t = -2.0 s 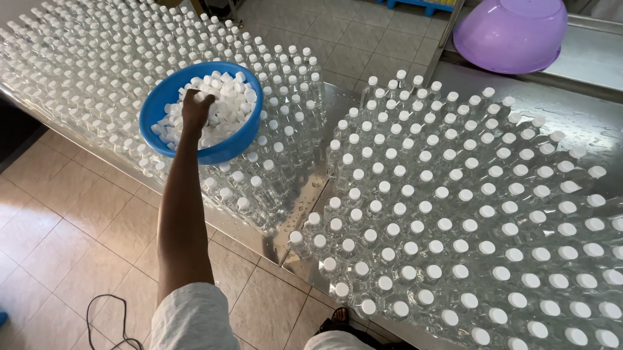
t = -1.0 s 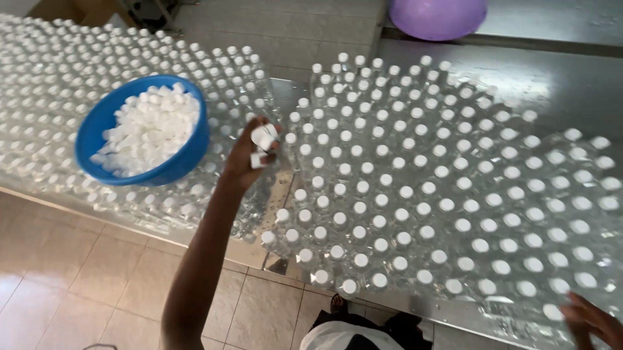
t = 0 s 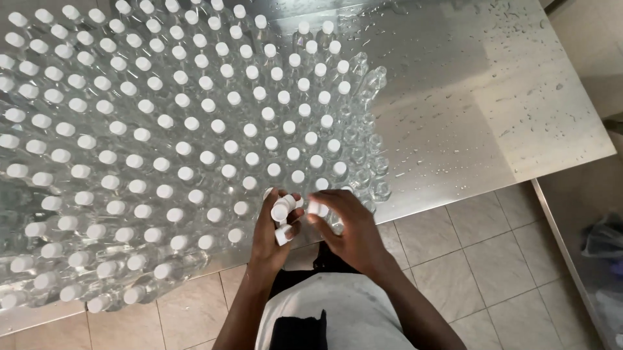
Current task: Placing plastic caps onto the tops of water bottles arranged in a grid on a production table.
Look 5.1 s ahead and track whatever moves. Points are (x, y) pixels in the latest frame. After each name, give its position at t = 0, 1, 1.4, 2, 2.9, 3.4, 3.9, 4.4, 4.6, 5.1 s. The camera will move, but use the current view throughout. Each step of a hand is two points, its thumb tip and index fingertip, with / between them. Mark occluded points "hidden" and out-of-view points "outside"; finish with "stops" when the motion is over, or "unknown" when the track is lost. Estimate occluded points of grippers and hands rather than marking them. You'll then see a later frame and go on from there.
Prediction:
handful of white bottle caps: (284, 215) (306, 227) (318, 223) (324, 230) (340, 210) (334, 211) (335, 200) (351, 201) (354, 201) (341, 203)
white bottle cap: (317, 208) (369, 203) stops
white bottle cap: hidden hidden hidden (342, 222) (368, 174) stops
left hand: (275, 190)/(286, 194) (296, 204)/(306, 208) (310, 197)/(319, 204) (322, 200)/(332, 213) (321, 195)/(335, 197) (314, 196)/(327, 196) (317, 179)/(330, 184) (340, 168)/(356, 170) (342, 170)/(360, 174) (326, 178)/(339, 184)
right hand: (307, 217)/(307, 195) (366, 200)/(360, 199) (363, 197)/(358, 197) (330, 238)/(318, 227) (367, 168)/(361, 168) (362, 176)/(359, 175) (357, 176)/(356, 173) (359, 199)/(346, 182) (359, 194)/(352, 182) (360, 153)/(355, 140)

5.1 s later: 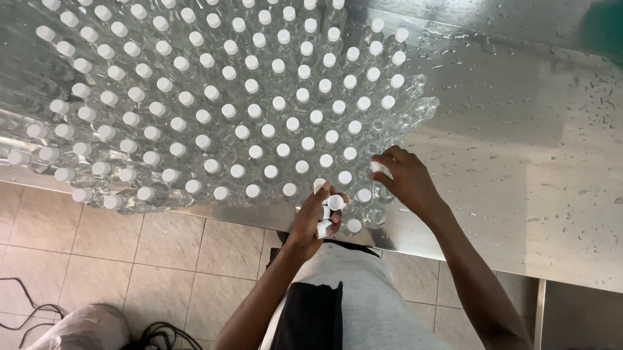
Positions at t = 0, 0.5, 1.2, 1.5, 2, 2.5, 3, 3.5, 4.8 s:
white bottle cap: hidden hidden hidden hidden (365, 179) (374, 149) stops
left hand: (326, 183)/(336, 195) (322, 184)/(331, 193) (328, 180)/(338, 190) (336, 183)/(343, 188) (352, 188)/(357, 193) (324, 185)/(341, 186) (332, 184)/(345, 185) (347, 185)/(342, 193) (338, 196)/(342, 192)
right hand: (373, 175)/(374, 160) (362, 182)/(367, 167) (364, 173)/(363, 167) (368, 173)/(367, 163) (364, 188)/(360, 173) (370, 150)/(366, 145) (370, 152)/(366, 146) (351, 203)/(339, 177) (376, 123)/(370, 121)

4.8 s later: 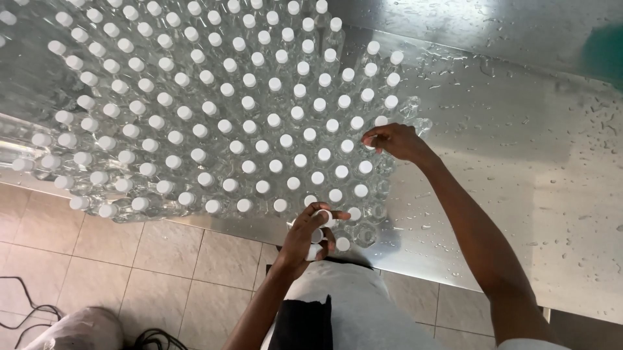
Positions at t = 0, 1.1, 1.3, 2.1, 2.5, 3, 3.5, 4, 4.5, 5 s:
handful of white bottle caps: (319, 234) (303, 241) (304, 243) (331, 242) (334, 258) (336, 261) (331, 256) (345, 241) (345, 227) hidden
white bottle cap: hidden (360, 225) (354, 224) hidden hidden hidden (387, 219) stops
white bottle cap: hidden hidden hidden hidden hidden (395, 209) (385, 203) (380, 199) (399, 197) (399, 197)
white bottle cap: hidden hidden hidden hidden hidden hidden hidden hidden (364, 227) (384, 179)
left hand: (325, 213)/(330, 209) (309, 232)/(316, 214) (310, 236)/(318, 217) (340, 211)/(351, 207) (339, 207)/(364, 218) (339, 205)/(369, 225) (329, 233)/(341, 245) (352, 236)/(358, 222) (371, 234)/(366, 216) (339, 220)/(347, 194)
right hand: (370, 140)/(364, 138) (355, 239)/(360, 227) (362, 234)/(361, 227) (375, 233)/(379, 221) (343, 251)/(344, 234) (399, 213)/(382, 208) (379, 209)/(374, 206) (378, 203)/(372, 203) (367, 221)/(359, 217) (384, 181)/(381, 173)

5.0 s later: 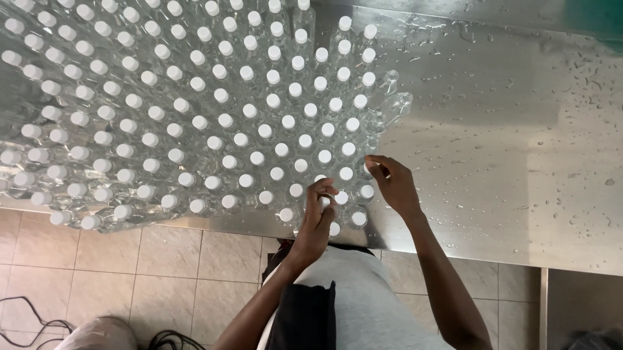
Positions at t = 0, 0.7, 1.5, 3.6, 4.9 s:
white bottle cap: (324, 201) (339, 203) (378, 154) hidden hidden
left hand: (326, 210)/(332, 183) (349, 210)/(335, 180) (368, 211)/(358, 183) outside outside

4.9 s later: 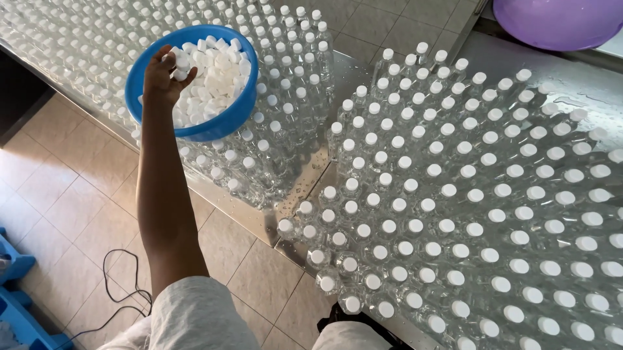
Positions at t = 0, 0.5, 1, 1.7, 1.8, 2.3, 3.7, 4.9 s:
handful of white bottle caps: (178, 64) (181, 66) (219, 61) outside outside outside outside hidden
left hand: (173, 52)/(170, 46) (178, 54)/(176, 45) (217, 59)/(218, 47) outside outside outside outside outside

